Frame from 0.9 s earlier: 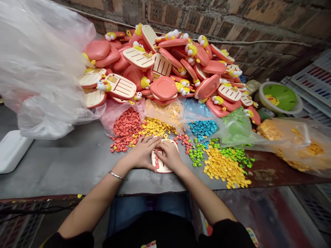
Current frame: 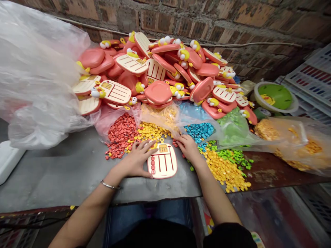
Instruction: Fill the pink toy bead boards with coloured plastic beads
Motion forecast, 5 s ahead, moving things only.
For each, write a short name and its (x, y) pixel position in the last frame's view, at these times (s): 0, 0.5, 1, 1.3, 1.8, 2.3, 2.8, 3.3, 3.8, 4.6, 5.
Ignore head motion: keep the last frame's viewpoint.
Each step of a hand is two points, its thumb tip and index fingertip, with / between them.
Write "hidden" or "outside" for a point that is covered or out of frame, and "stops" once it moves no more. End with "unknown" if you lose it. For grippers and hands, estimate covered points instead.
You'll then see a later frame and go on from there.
yellow plastic bead: hidden hidden (166, 147) (158, 157) (156, 173) stops
yellow plastic bead: hidden hidden hidden hidden hidden (167, 147) (157, 155) (155, 168) stops
yellow plastic bead: hidden hidden hidden hidden hidden hidden hidden hidden (169, 146) (173, 155) hidden
right hand: (176, 142)/(171, 141) (166, 137)/(162, 137) (170, 149)/(166, 149) (163, 156)/(161, 154) (169, 141)/(165, 142) (170, 147)/(169, 149) (162, 156)/(161, 155) (165, 138)/(160, 139) (170, 147)/(169, 148) (173, 157)/(173, 160) (171, 159)/(171, 157)

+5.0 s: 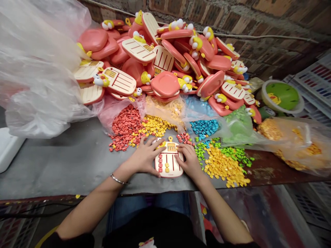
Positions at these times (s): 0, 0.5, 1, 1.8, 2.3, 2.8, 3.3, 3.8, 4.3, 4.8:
right hand: (176, 154)/(175, 152) (176, 154)/(174, 147) (176, 154)/(177, 155) (175, 154)/(180, 156) (177, 149)/(179, 152) (174, 147)/(179, 152) (175, 147)/(173, 143) (180, 143)/(175, 137) (176, 144)/(173, 139) (176, 143)/(173, 142)

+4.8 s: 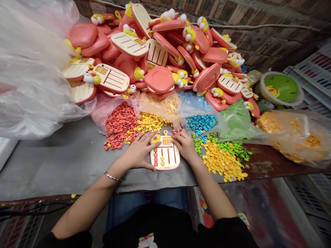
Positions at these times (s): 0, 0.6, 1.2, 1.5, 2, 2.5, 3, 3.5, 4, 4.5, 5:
yellow plastic bead: hidden (179, 138) (258, 150) hidden hidden hidden hidden hidden hidden hidden hidden
yellow plastic bead: hidden hidden hidden hidden hidden hidden (173, 136) (172, 140) (173, 146) (178, 136) (171, 142)
right hand: (173, 139)/(169, 139) (181, 138)/(178, 136) (259, 150)/(260, 149) (265, 147)/(266, 147) (161, 127)/(160, 128) (164, 127)/(161, 127) (176, 135)/(173, 135) (172, 141)/(170, 143) (174, 145)/(171, 143) (178, 135)/(175, 134) (173, 143)/(171, 145)

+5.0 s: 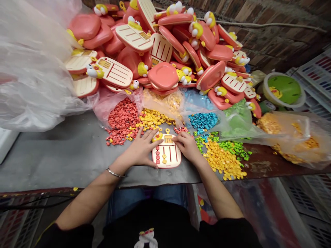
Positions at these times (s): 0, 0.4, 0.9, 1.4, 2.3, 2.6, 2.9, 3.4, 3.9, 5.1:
cream and pink toy bead board: (167, 152) (166, 152) (167, 151) (166, 152) (165, 151) (164, 149) (163, 148) (165, 146) stops
yellow plastic bead: (173, 139) (164, 147) stops
yellow plastic bead: hidden hidden hidden (173, 136) (167, 145) (162, 144) stops
blue plastic bead: hidden hidden hidden hidden hidden hidden hidden hidden (194, 128) (174, 139)
left hand: (158, 168)/(162, 141) (159, 168)/(165, 140) (158, 168)/(163, 141) (159, 168)/(162, 141) (156, 168)/(162, 141) (156, 165)/(161, 138) (155, 160)/(161, 137) stops
right hand: (175, 141)/(172, 142) (164, 147)/(162, 144) (169, 125)/(166, 125) (174, 137)/(173, 139) (169, 145)/(169, 146) (163, 143)/(163, 144) (162, 145)/(158, 143) (198, 126)/(195, 123) (195, 126)/(192, 125) (174, 139)/(171, 136)

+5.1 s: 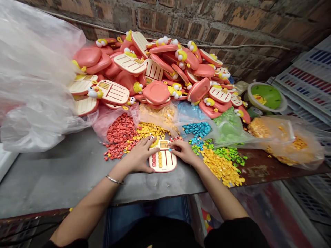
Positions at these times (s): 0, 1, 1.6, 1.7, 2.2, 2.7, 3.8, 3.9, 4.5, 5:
blue plastic bead: (170, 149) (166, 155) stops
blue plastic bead: hidden hidden hidden (194, 137) (182, 140) (169, 143) (169, 149) (169, 149) (167, 149) (166, 150)
right hand: (170, 149)/(167, 146) (163, 155)/(166, 155) (193, 138)/(192, 136) (194, 135)/(193, 134) (168, 142)/(166, 143) (171, 146)/(169, 147) (165, 149)/(170, 150) (167, 149)/(169, 149) (166, 148)/(169, 150) (163, 149)/(168, 151)

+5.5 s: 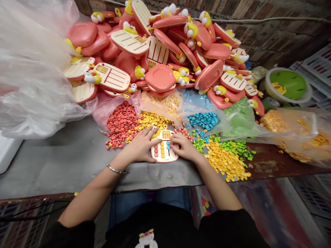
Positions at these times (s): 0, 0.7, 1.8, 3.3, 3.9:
blue plastic bead: (169, 147) (169, 148) (169, 155) stops
blue plastic bead: (168, 143) (168, 145) (170, 151) stops
blue plastic bead: hidden hidden hidden (173, 137) (167, 145)
right hand: (170, 144)/(170, 147) (164, 165)/(164, 145) (165, 163)/(171, 150) (172, 140)/(170, 140) (165, 145)/(167, 147)

